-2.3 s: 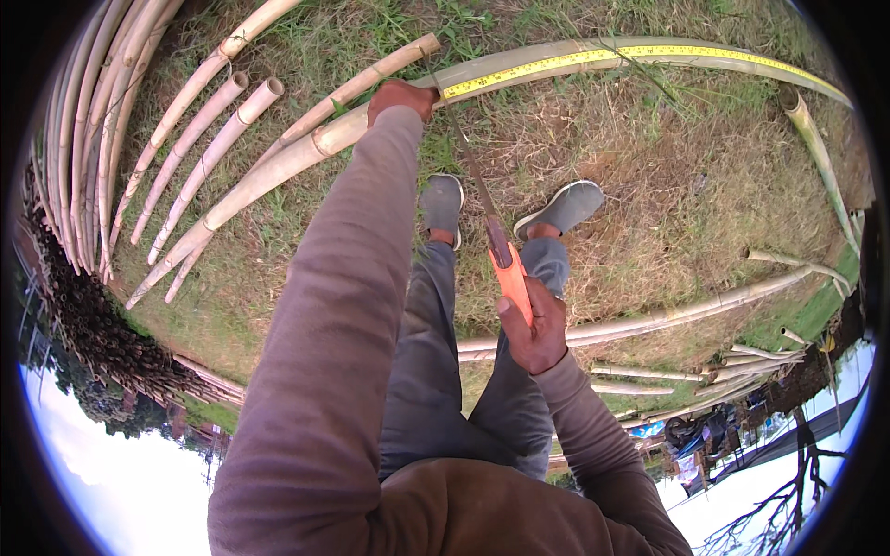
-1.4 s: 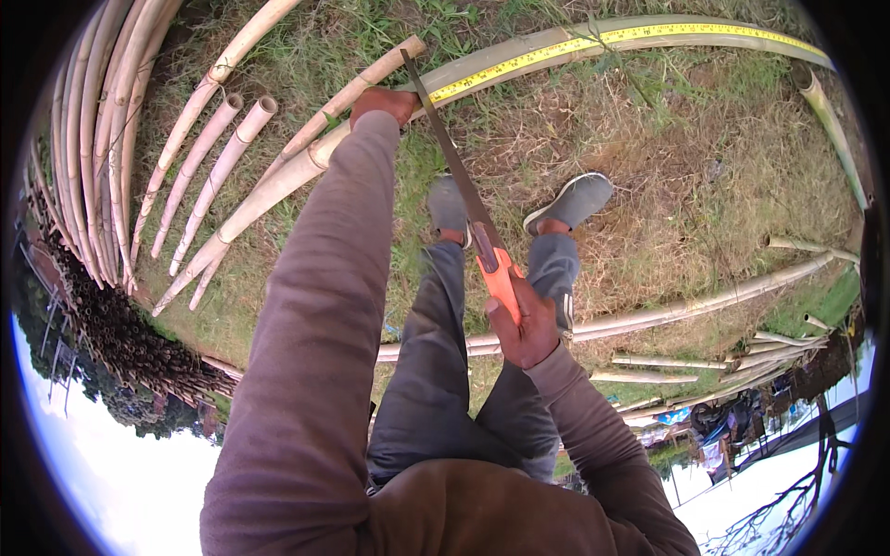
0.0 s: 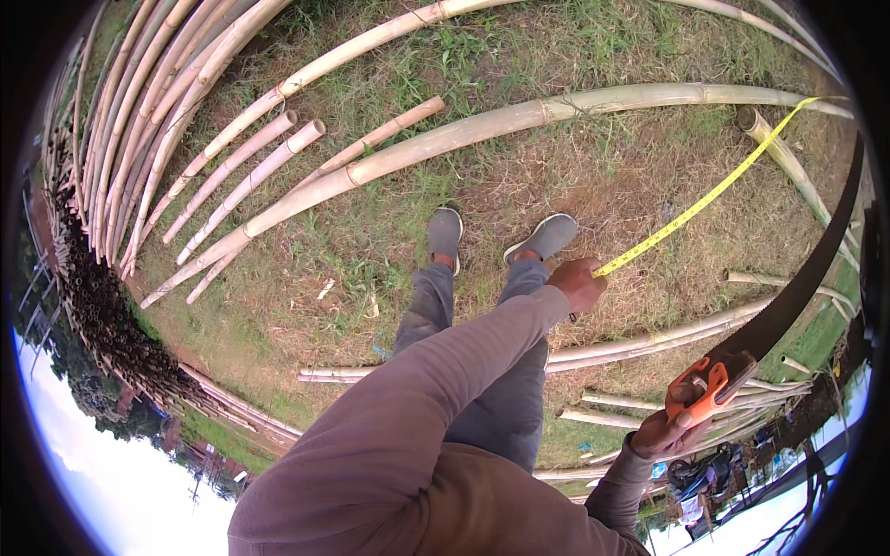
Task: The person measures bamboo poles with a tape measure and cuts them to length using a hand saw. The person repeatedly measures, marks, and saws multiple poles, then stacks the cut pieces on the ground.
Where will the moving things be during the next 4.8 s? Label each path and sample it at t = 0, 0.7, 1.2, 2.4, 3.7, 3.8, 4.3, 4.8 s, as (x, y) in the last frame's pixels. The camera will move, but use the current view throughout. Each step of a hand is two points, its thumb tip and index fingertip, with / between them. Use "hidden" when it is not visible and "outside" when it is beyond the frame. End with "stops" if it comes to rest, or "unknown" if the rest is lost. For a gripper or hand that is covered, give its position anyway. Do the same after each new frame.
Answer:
hand saw with orange handle: (772, 320) (726, 298) (526, 275) (452, 220) stops
blue tape measure with yellow tape: (702, 204) (543, 242) (383, 268) (345, 192) (326, 194) (328, 192) (325, 192) (345, 183)
left hand: (603, 280)/(597, 271) (434, 326)/(429, 312) (262, 330)/(262, 329) (251, 243)/(252, 244) (246, 236)/(242, 236) (246, 236)/(242, 237) (245, 235)/(241, 237) (268, 222)/(263, 223)
right hand: (691, 417)/(714, 373) (676, 373)/(684, 345) (502, 284)/(521, 290) (472, 137)/(479, 134) (538, 117)/(545, 123) (539, 119)/(551, 123) (533, 116)/(545, 120) (515, 121)/(523, 124)

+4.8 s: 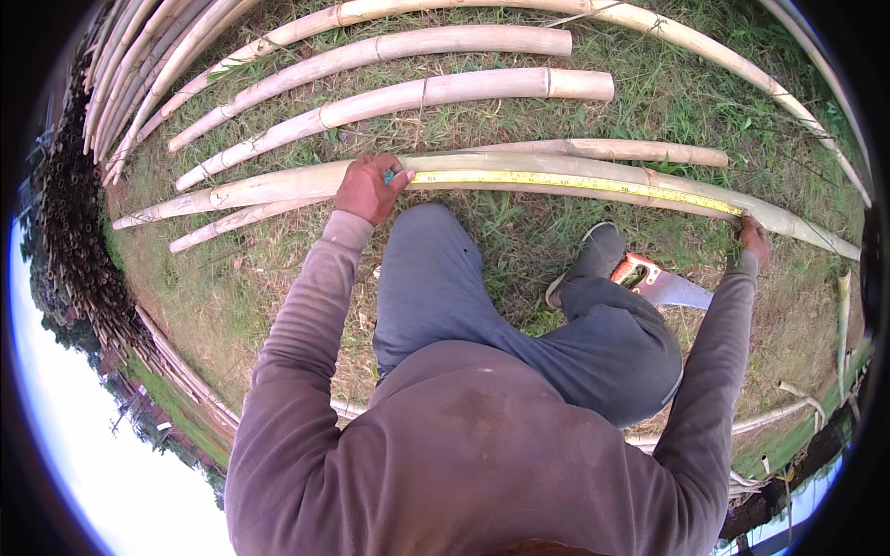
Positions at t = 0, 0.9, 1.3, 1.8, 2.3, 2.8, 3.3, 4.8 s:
hand saw with orange handle: (662, 286) (662, 286) (662, 286) (662, 286) (669, 288) (660, 294) (760, 401) (506, 355)
blue tape measure with yellow tape: (570, 181) (609, 182) (611, 182) (619, 190) (620, 190) (624, 194) (620, 195) (555, 189)
left hand: (412, 174)/(394, 173) (485, 167)/(447, 162) (490, 169)/(446, 160) (488, 166)/(442, 163) (486, 164)/(436, 159) (491, 164)/(448, 156) (493, 165)/(453, 155) (497, 162)/(463, 152)
right hand: (744, 211)/(744, 216) (739, 202)/(737, 210) (738, 201)/(737, 209) (725, 272)/(737, 278) (606, 277)/(624, 273) (605, 269)/(617, 267) (731, 442)/(733, 412) (507, 404)/(513, 387)

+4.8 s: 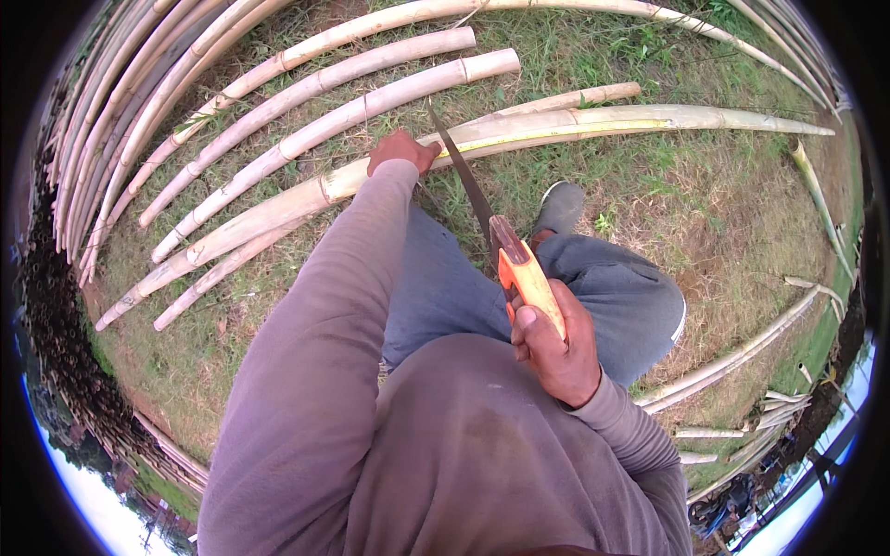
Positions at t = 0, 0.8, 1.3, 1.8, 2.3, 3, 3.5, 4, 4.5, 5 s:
hand saw with orange handle: (492, 229) (604, 153) (539, 231) (479, 228) (473, 224) (471, 225) (471, 207) (483, 249) (476, 220) (479, 226)
blue tape measure with yellow tape: (494, 140) (405, 266) (326, 275) (339, 277) (356, 279) (356, 279) (356, 279) hidden hidden hidden
long thick bamboo pole: (515, 132) (515, 132) (515, 132) (491, 141) (497, 132) (538, 127) (500, 132) (499, 167) stops
left hand: (441, 146)/(410, 150) (337, 253)/(347, 259) (311, 256)/(317, 255) (424, 156)/(417, 131) (444, 135)/(429, 130) (441, 135)/(426, 122) (436, 163)/(426, 125) (444, 202)/(435, 166) stops
right hand: (518, 312)/(518, 306) (633, 205)/(617, 192) (532, 294)/(543, 278) (492, 289)/(503, 277) (483, 287)/(498, 276) (472, 275)/(481, 271) (477, 264)/(486, 260) (491, 308)/(502, 307) (487, 279)/(496, 276) (491, 277)/(500, 276)

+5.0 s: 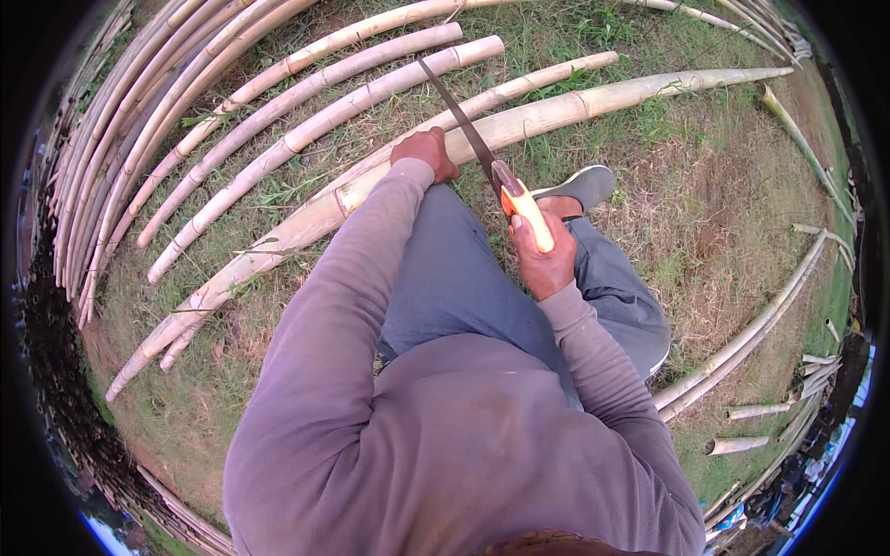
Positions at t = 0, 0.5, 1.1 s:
hand saw with orange handle: (491, 167) (497, 180) (524, 246)
right hand: (514, 221)/(524, 223) (520, 242)/(527, 245) (556, 327)/(560, 320)

